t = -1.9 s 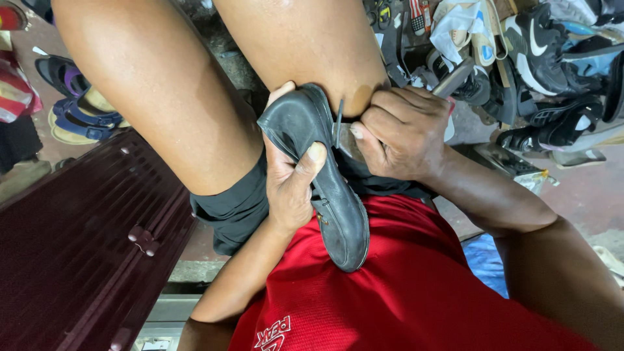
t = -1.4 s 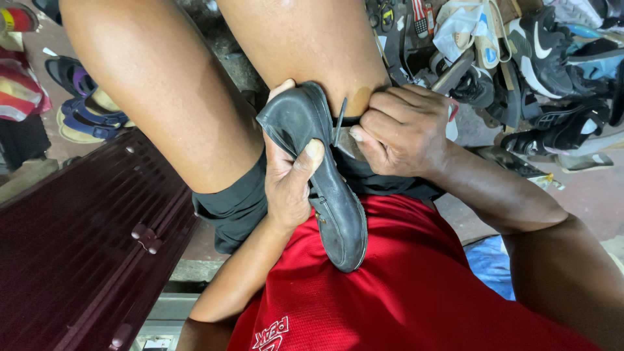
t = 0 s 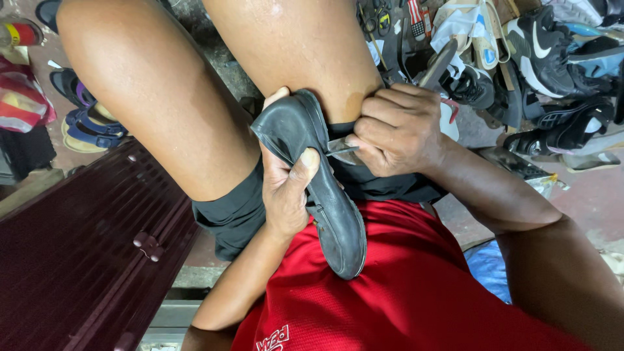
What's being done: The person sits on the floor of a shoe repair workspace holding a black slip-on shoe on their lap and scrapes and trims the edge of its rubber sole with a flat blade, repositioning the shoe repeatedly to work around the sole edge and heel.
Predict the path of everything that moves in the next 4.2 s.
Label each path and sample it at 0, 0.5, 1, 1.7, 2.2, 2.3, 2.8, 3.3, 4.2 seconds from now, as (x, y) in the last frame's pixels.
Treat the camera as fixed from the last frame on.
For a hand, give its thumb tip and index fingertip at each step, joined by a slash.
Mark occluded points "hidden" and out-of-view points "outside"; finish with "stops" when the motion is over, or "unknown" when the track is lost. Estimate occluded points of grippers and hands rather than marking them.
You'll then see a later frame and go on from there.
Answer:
black slip-on shoe: (318, 181) (279, 179) (237, 188) (158, 192) (142, 170) (133, 173) (118, 222) (92, 253) (21, 204)
curved flat steel blade: (347, 150) (399, 47) (463, 62) (192, 102) (210, 39) (217, 45) (214, 121) (245, 148) (253, 111)
left hand: (313, 151)/(280, 97) (270, 158)/(210, 93) (204, 158)/(156, 87) (114, 170)/(77, 95) (91, 138)/(41, 70) (103, 147)/(32, 77) (25, 207)/(21, 102) (39, 243)/outside outside
right hand: (348, 140)/(373, 134) (422, 18)/(383, 36) (413, 93)/(413, 30) (169, 148)/(149, 88) (198, 93)/(183, 19) (200, 95)/(184, 34) (196, 157)/(189, 100) (240, 120)/(205, 119) (236, 145)/(228, 127)

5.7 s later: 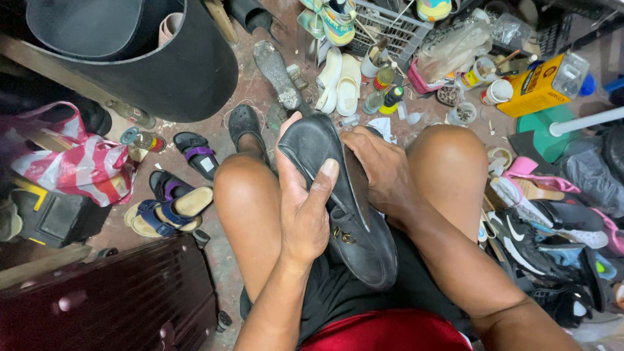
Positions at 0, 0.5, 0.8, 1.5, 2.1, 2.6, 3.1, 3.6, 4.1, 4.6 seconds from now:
black slip-on shoe: (337, 198) (361, 206) (367, 207) (372, 210) (378, 217) (448, 208) (458, 204) (458, 196) stops
curved flat steel blade: (356, 180) (372, 181) (374, 179) (374, 165) (434, 170) (461, 202) (465, 192) (466, 186) (466, 180) (468, 178)
left hand: (333, 164)/(299, 118) (356, 170)/(325, 126) (363, 170)/(330, 126) (378, 180)/(347, 132) (392, 192)/(350, 141) (464, 193)/(438, 134) (470, 187)/(447, 140) (468, 190)/(442, 138) (464, 194)/(445, 137) (466, 200)/(448, 140)
right hand: (342, 162)/(341, 137) (357, 169)/(358, 140) (360, 164)/(362, 140) (363, 154)/(369, 130) (407, 153)/(397, 140) (449, 187)/(464, 154) (458, 176)/(466, 148) (459, 165)/(465, 143) stops

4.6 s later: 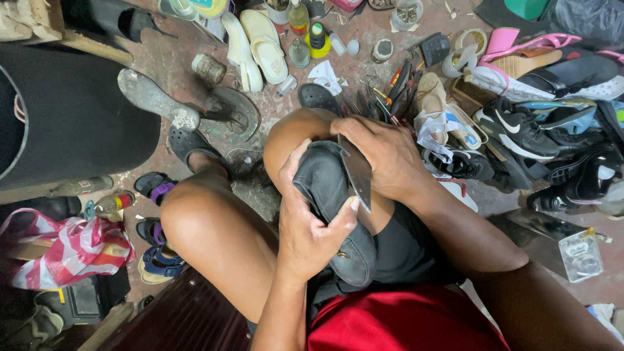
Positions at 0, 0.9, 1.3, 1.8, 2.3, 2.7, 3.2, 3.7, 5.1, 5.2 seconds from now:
black slip-on shoe: (333, 203) (338, 199) (337, 193) (337, 197) (347, 208) (352, 208) (355, 205) (356, 202) (353, 215) (354, 215)
curved flat steel blade: (355, 168) (372, 188) (372, 195) (373, 190) (427, 144) (396, 222) (397, 220) (391, 207) (409, 225) (404, 227)
left hand: (353, 203)/(302, 144) (361, 196)/(315, 164) (359, 199)/(325, 161) (359, 208)/(328, 166) (365, 219)/(342, 175) (369, 215)/(343, 177) (369, 214)/(347, 179) (367, 209)/(348, 176) (359, 226)/(358, 194) (358, 226)/(358, 195)
right hand: (342, 153)/(335, 128) (359, 181)/(355, 146) (359, 177)/(356, 142) (359, 168)/(356, 143) (400, 134)/(386, 131) (384, 193)/(374, 168) (386, 191)/(373, 165) (376, 180)/(369, 157) (390, 203)/(382, 177) (390, 202)/(378, 178)

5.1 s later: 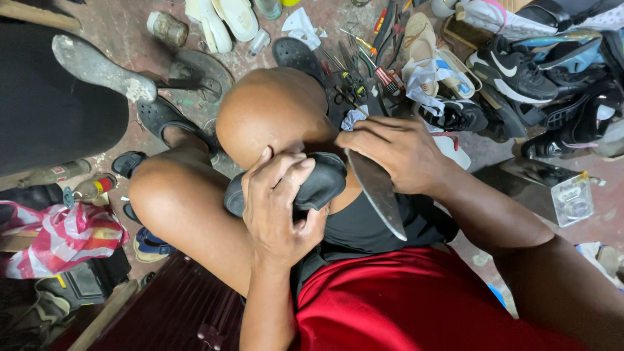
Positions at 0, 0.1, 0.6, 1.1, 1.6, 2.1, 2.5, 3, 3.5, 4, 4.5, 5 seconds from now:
black slip-on shoe: (307, 183) (309, 184) (308, 183) (301, 181) (299, 185) (290, 191) (274, 210) (216, 298) outside outside outside outside
curved flat steel blade: (375, 188) (371, 190) (367, 187) (355, 172) (358, 176) (355, 176) (394, 111) (313, 181) (273, 231) (264, 253) (177, 234) (166, 227)
left hand: (318, 194)/(308, 160) (318, 194)/(308, 162) (319, 195)/(309, 161) (316, 194)/(304, 160) (317, 196)/(304, 161) (315, 200)/(301, 165) (308, 210)/(278, 187) (288, 254)/(237, 222) (271, 289)/(214, 272) (145, 340)/(145, 245) (85, 301)/(108, 242) (100, 269)/(123, 242)
right hand: (355, 165)/(343, 137) (355, 164)/(338, 138) (348, 158)/(334, 135) (344, 155)/(327, 133) (345, 160)/(334, 137) (336, 160)/(326, 139) (342, 133)/(326, 133) (279, 235)/(276, 230) (251, 285)/(256, 268) (243, 294)/(238, 275) (177, 274)/(177, 264) (149, 265)/(134, 246)

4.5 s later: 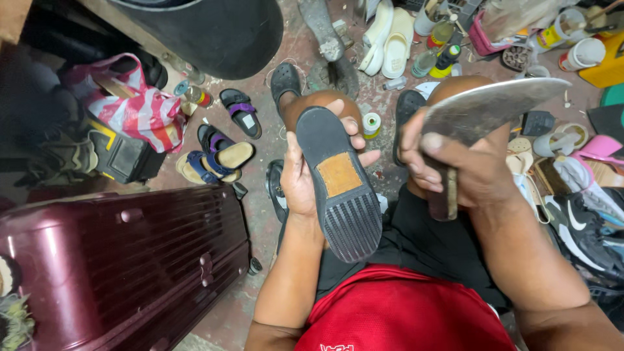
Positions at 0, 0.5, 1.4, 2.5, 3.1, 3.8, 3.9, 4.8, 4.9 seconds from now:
black slip-on shoe: (338, 183) (341, 177) (277, 167) (283, 168) (277, 161) stops
curved flat steel blade: (473, 112) (397, 121) (417, 91) (426, 83) (421, 86) (415, 89) (413, 93) (478, 119) (491, 118)
black slip-on shoe with untrimmed sole: (276, 190) (276, 190) hidden hidden (274, 182) (256, 183) (248, 175) (342, 77) (351, 78)
left hand: (285, 133)/(337, 106) (298, 123)/(333, 116) (235, 133)/(274, 119) (288, 133)/(268, 129) (267, 180)/(256, 180) (250, 185)/(256, 181) (244, 181)/(253, 175) (360, 104)/(367, 93) (371, 103)/(378, 93)
right hand: (429, 144)/(411, 143) (341, 144)/(351, 122) (383, 112)/(373, 108) (409, 101)/(396, 106) (412, 104)/(397, 107) (400, 111)/(386, 114) (396, 112)/(384, 115) (402, 152)/(411, 98) (417, 140)/(424, 99)

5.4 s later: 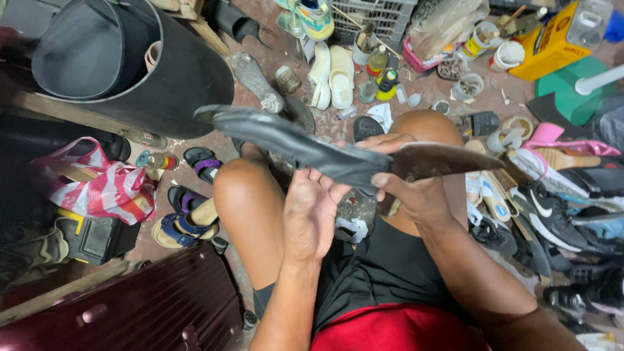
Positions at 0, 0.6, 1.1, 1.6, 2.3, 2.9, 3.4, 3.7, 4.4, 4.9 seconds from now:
curved flat steel blade: (434, 161) (449, 178) (353, 205) (365, 205) (406, 188) (430, 202) (408, 181) (431, 175) (427, 183) (430, 184)
black slip-on shoe with untrimmed sole: (297, 148) (252, 232) (246, 219) (267, 190) (240, 210) (271, 235) (277, 240) (289, 237) stops
left hand: (313, 190)/(322, 145) (333, 203)/(293, 158) (335, 210)/(299, 165) (330, 194)/(309, 161) (305, 194)/(288, 168) (328, 197)/(309, 178) (338, 203)/(310, 165) (333, 198)/(313, 165) (338, 206)/(324, 162) (343, 205)/(328, 163)
right hand: (373, 181)/(374, 156) (413, 188)/(401, 180) (350, 232)/(363, 241) (388, 238)/(381, 212) (473, 171)/(425, 194) (463, 195)/(426, 190) (439, 174)/(388, 163) (480, 144)/(433, 172) (451, 168)/(411, 187) (446, 176)/(409, 191)

